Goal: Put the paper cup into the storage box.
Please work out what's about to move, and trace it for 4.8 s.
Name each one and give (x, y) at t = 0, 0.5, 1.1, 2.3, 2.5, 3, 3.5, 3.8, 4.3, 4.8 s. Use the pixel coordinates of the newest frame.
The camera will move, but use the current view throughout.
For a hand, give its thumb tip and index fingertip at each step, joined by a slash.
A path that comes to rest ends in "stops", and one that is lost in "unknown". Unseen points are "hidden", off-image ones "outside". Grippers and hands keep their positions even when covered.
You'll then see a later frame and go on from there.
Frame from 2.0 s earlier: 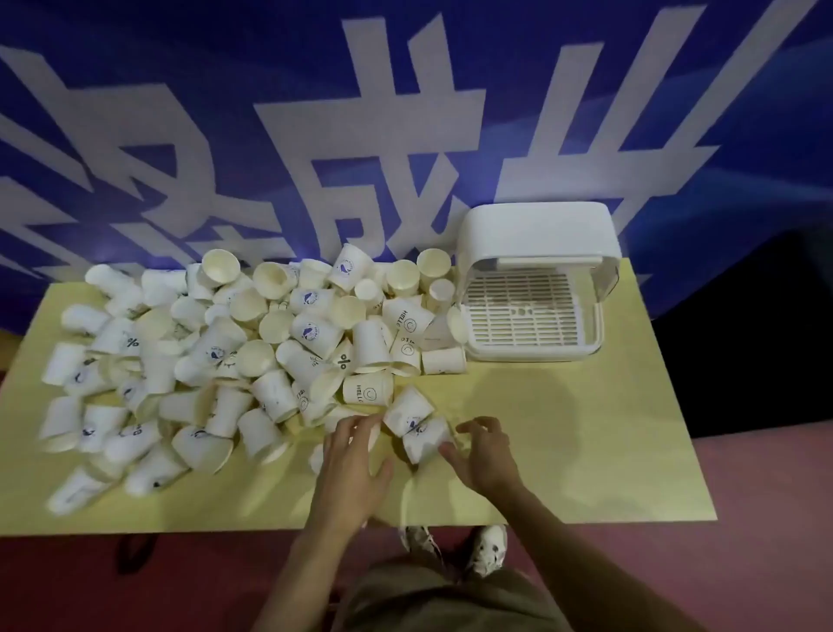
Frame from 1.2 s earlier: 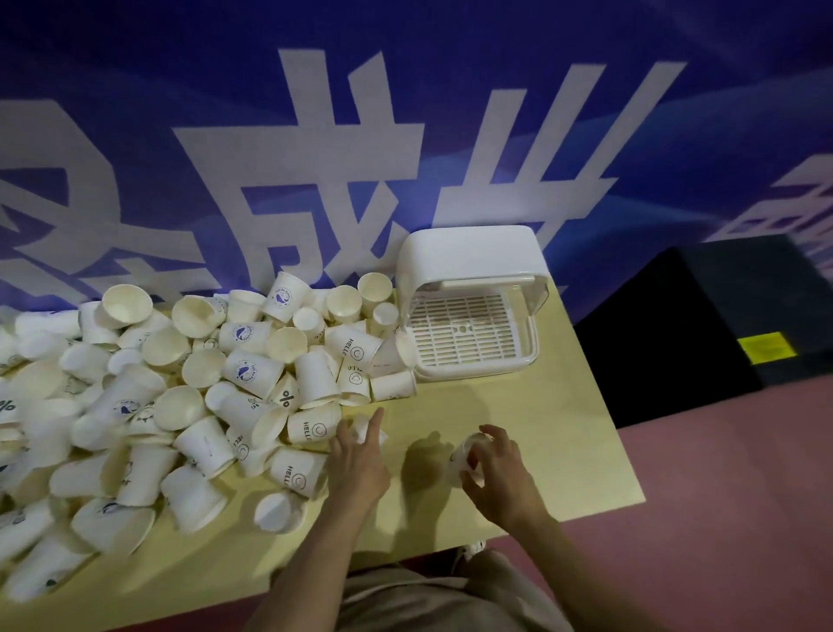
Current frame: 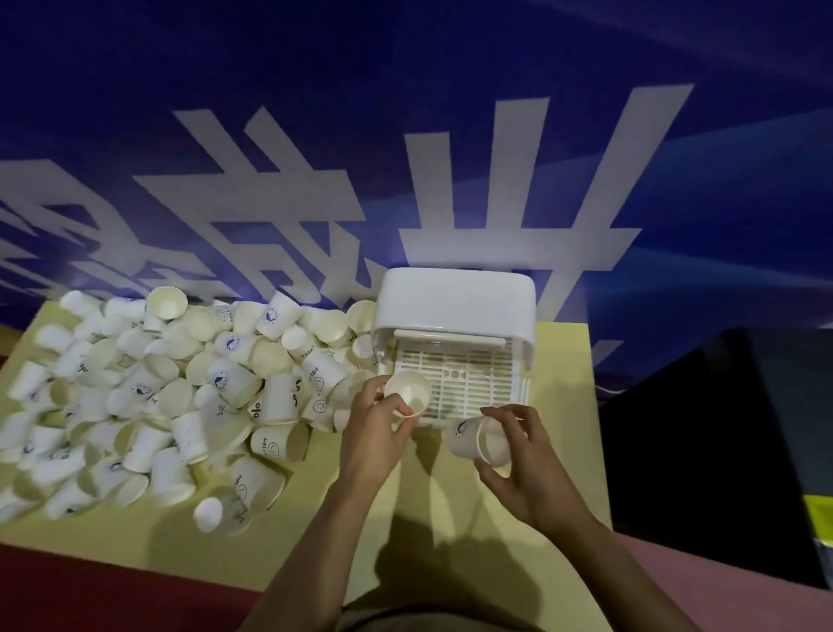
white paper cup with dark print: (476, 439) (491, 431) (459, 411) (434, 396) stops
white paper cup with cartoon drawing: (221, 513) (221, 513) (221, 513) (221, 513) (224, 512) (232, 509) (214, 526) (218, 527) (284, 500) (376, 424)
white HELLO smiley paper cup: (255, 482) (255, 482) (255, 482) (255, 482) (255, 482) (255, 482) (255, 482) (261, 482) (334, 475) (433, 452)
left hand: (416, 417)/(407, 418) (421, 410)/(420, 404) (420, 421)/(416, 408) (288, 489)/(287, 481) (239, 501)/(233, 488) (233, 524)/(219, 500) (202, 561)/(182, 535) (208, 558)/(201, 503) (284, 522)/(287, 474) (385, 439)/(379, 399)
right hand: (479, 464)/(485, 413) (488, 451)/(499, 406) (458, 429)/(466, 384) (397, 420)/(405, 373) (363, 449)/(371, 401) (290, 497)/(303, 447) (241, 508)/(268, 460) (249, 512)/(272, 465) (320, 499)/(323, 460) (425, 477)/(434, 422)

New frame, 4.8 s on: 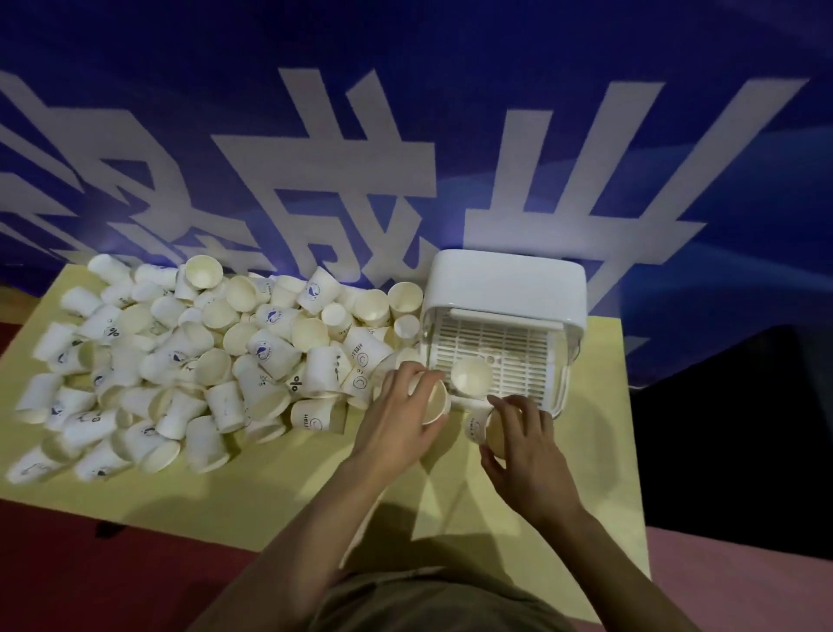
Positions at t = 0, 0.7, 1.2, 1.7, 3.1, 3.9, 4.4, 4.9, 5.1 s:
white paper cup with cartoon drawing: (431, 400) (475, 376) (469, 371) hidden hidden hidden hidden hidden hidden
white HELLO smiley paper cup: (487, 429) (540, 424) (538, 397) (470, 372) (472, 373) (472, 373) (472, 373) (472, 373) hidden
white paper cup with small print: (397, 365) (397, 365) (397, 365) (397, 365) (394, 369) (441, 397) (467, 382) (504, 385) (521, 384)
white HELLO smiley paper cup: (367, 352) (367, 352) (367, 352) (367, 352) (367, 352) (367, 352) (400, 361) (449, 373) (467, 368)
left hand: (444, 413)/(440, 374) (485, 396)/(486, 355) (480, 390)/(475, 346) (431, 422)/(428, 384) (305, 400)/(312, 368) (353, 383)/(395, 342) (393, 378)/(405, 348) (456, 393)/(449, 339) (467, 385)/(469, 334)
right hand: (481, 452)/(492, 400) (536, 447)/(555, 397) (533, 418)/(551, 368) (469, 393)/(468, 350) (394, 392)/(402, 347) (436, 421)/(455, 374) (465, 404)/(472, 362) (498, 395)/(511, 359) (519, 400)/(529, 359)

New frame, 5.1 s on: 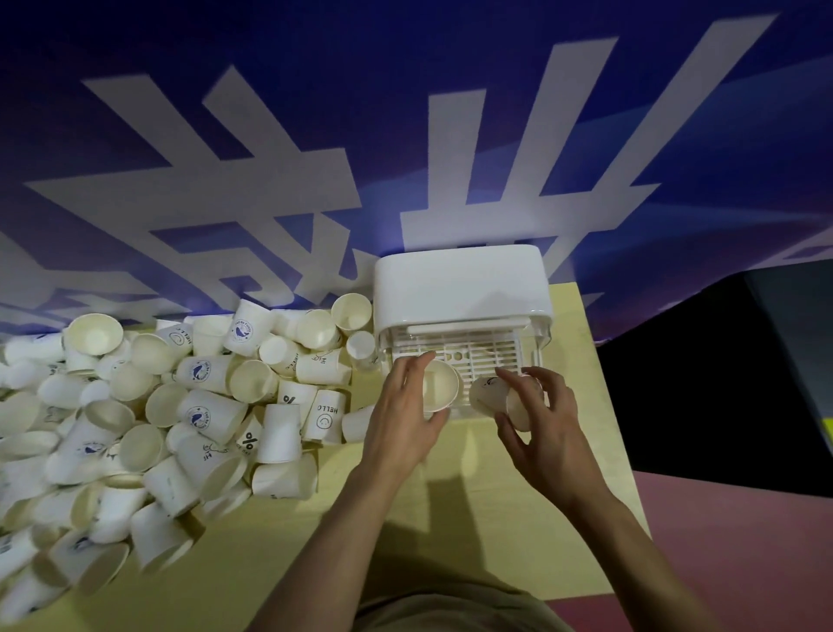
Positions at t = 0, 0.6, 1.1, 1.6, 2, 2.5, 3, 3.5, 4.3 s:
white paper cup with small print: (501, 399) (517, 392) (519, 393) (440, 387) (434, 390) (424, 392) stops
plain-sided white paper cup: (280, 434) (280, 434) (280, 434) (280, 434) (280, 434) (280, 434) (278, 438) (269, 473) (282, 467)
plain-sided white paper cup: (358, 425) (358, 425) (358, 425) (358, 425) (358, 425) (358, 425) (358, 425) (358, 425) (347, 459)
left hand: (443, 407)/(433, 352) (458, 407)/(434, 355) (465, 407)/(431, 357) (400, 442)/(387, 407) (362, 463)/(349, 432) (308, 473)/(260, 438) (301, 466)/(260, 426) (287, 498)/(248, 455) (294, 492)/(257, 443)
right hand: (502, 415)/(504, 370) (510, 409)/(516, 372) (515, 401)/(528, 363) (440, 404)/(437, 355) (431, 412)/(427, 367) (431, 420)/(430, 388) (406, 457)/(393, 429) (378, 448)/(359, 408) (358, 489)/(350, 443)

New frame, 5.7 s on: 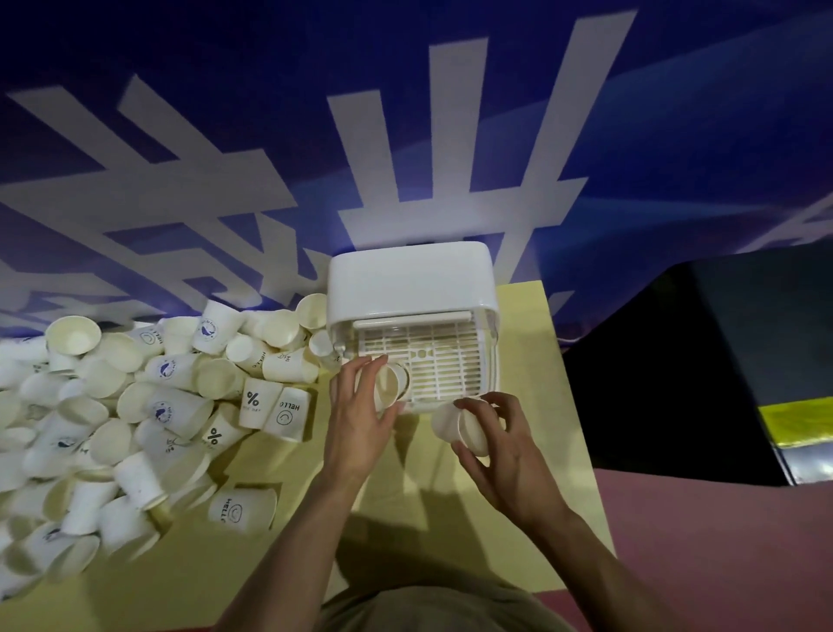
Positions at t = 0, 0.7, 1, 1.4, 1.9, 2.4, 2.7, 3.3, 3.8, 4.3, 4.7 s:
plain-sided white paper cup: (459, 426) (454, 390) (394, 380) (380, 378) (385, 381) (381, 376) stops
white HELLO smiley paper cup: (243, 508) (243, 508) (243, 508) (243, 508) (243, 508) (239, 509) (237, 508) (211, 520) (197, 518) (216, 510) (273, 467)
white HELLO smiley paper cup: (288, 413) (288, 413) (288, 413) (288, 413) (288, 413) (288, 413) (288, 413) (283, 413) (292, 417) (310, 447) (354, 452)
left hand: (400, 404)/(385, 359) (404, 405)/(366, 357) (380, 432)/(352, 392) (328, 463)/(305, 429) (284, 494)/(264, 459) (256, 521)/(244, 495) (241, 537)/(251, 488) (206, 522)/(210, 489) (202, 553)/(206, 515) (226, 534)/(225, 495) (295, 487)/(279, 437)
right hand: (459, 441)/(464, 403) (452, 409)/(453, 363) (392, 406)/(386, 356) (378, 403)/(365, 358) (375, 410)/(371, 365) (336, 436)/(337, 391) (293, 468)/(288, 427) (264, 466)/(254, 428) (269, 468)/(265, 436) (297, 486)/(293, 454) (349, 486)/(349, 443)

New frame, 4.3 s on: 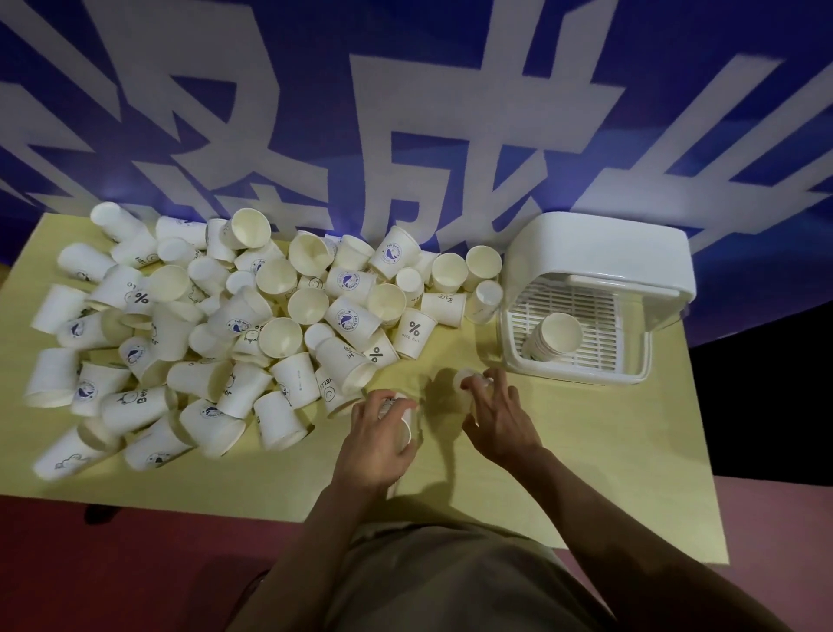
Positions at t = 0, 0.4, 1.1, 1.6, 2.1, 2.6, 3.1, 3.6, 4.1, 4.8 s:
white HELLO smiley paper cup: (400, 418) (487, 386) (581, 333) (573, 328) (567, 331) (583, 332) hidden hidden hidden hidden
white HELLO smiley paper cup: (471, 384) (538, 394) (628, 399) (647, 398) (645, 386) (650, 355) (575, 332) (555, 334) (566, 330) (566, 330)
white paper cup with percent sign: (414, 334) (414, 334) (414, 334) (414, 334) (414, 334) (414, 334) (414, 334) (414, 334) (418, 328) (431, 340)
left hand: (416, 441)/(416, 406) (517, 408)/(510, 361) (598, 355)/(614, 324) (590, 347)/(595, 315) (586, 355)/(593, 322) (564, 375)/(553, 329) (490, 365)/(485, 325) (434, 373)/(430, 334) (434, 358)/(418, 316) (426, 353)/(428, 319)
right hand: (471, 415)/(467, 385) (548, 421)/(553, 382) (641, 413)/(652, 371) (665, 404)/(670, 365) (658, 390)/(659, 352) (662, 365)/(673, 324) (572, 353)/(584, 307) (548, 355)/(557, 314) (533, 359)/(544, 329) (494, 353)/(497, 325)

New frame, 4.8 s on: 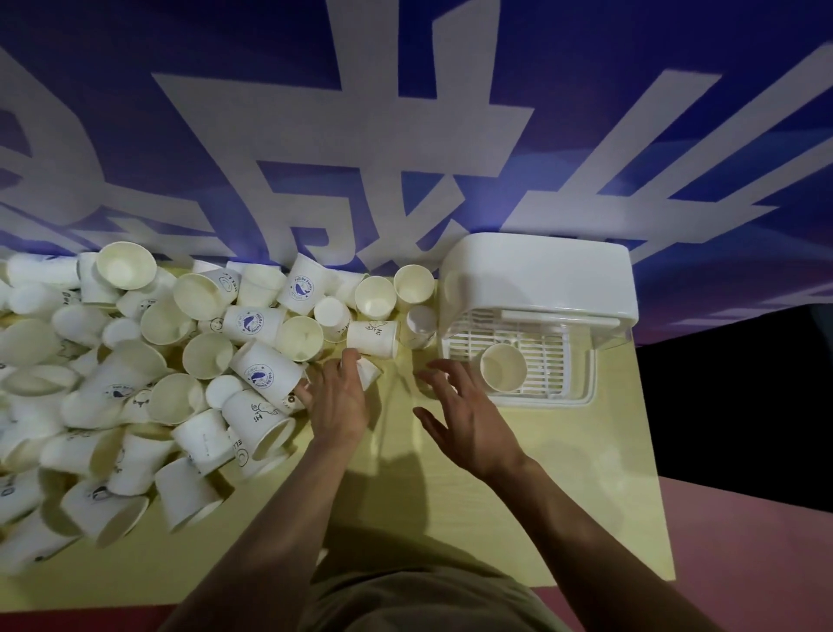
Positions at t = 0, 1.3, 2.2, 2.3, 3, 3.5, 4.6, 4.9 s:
white paper cup with percent sign: (363, 373) (329, 396) (370, 404) (386, 399) (499, 366) (500, 365) hidden hidden
white paper cup with small lettering: (372, 337) (367, 345) (433, 394) (454, 399) (562, 408) (577, 417) (518, 373) (501, 365)
left hand: (353, 397)/(352, 358) (344, 403)/(325, 380) (392, 427)/(366, 380) (409, 424)/(382, 374) (522, 392)/(525, 343) (518, 393)/(542, 367) (461, 410)/(481, 372) (444, 418)/(459, 381)
right hand: (419, 407)/(422, 372) (377, 365)/(375, 332) (430, 424)/(440, 374) (452, 426)/(467, 376) (575, 435)/(605, 389) (595, 441)/(621, 399) (530, 403)/(541, 350) (503, 397)/(507, 347)

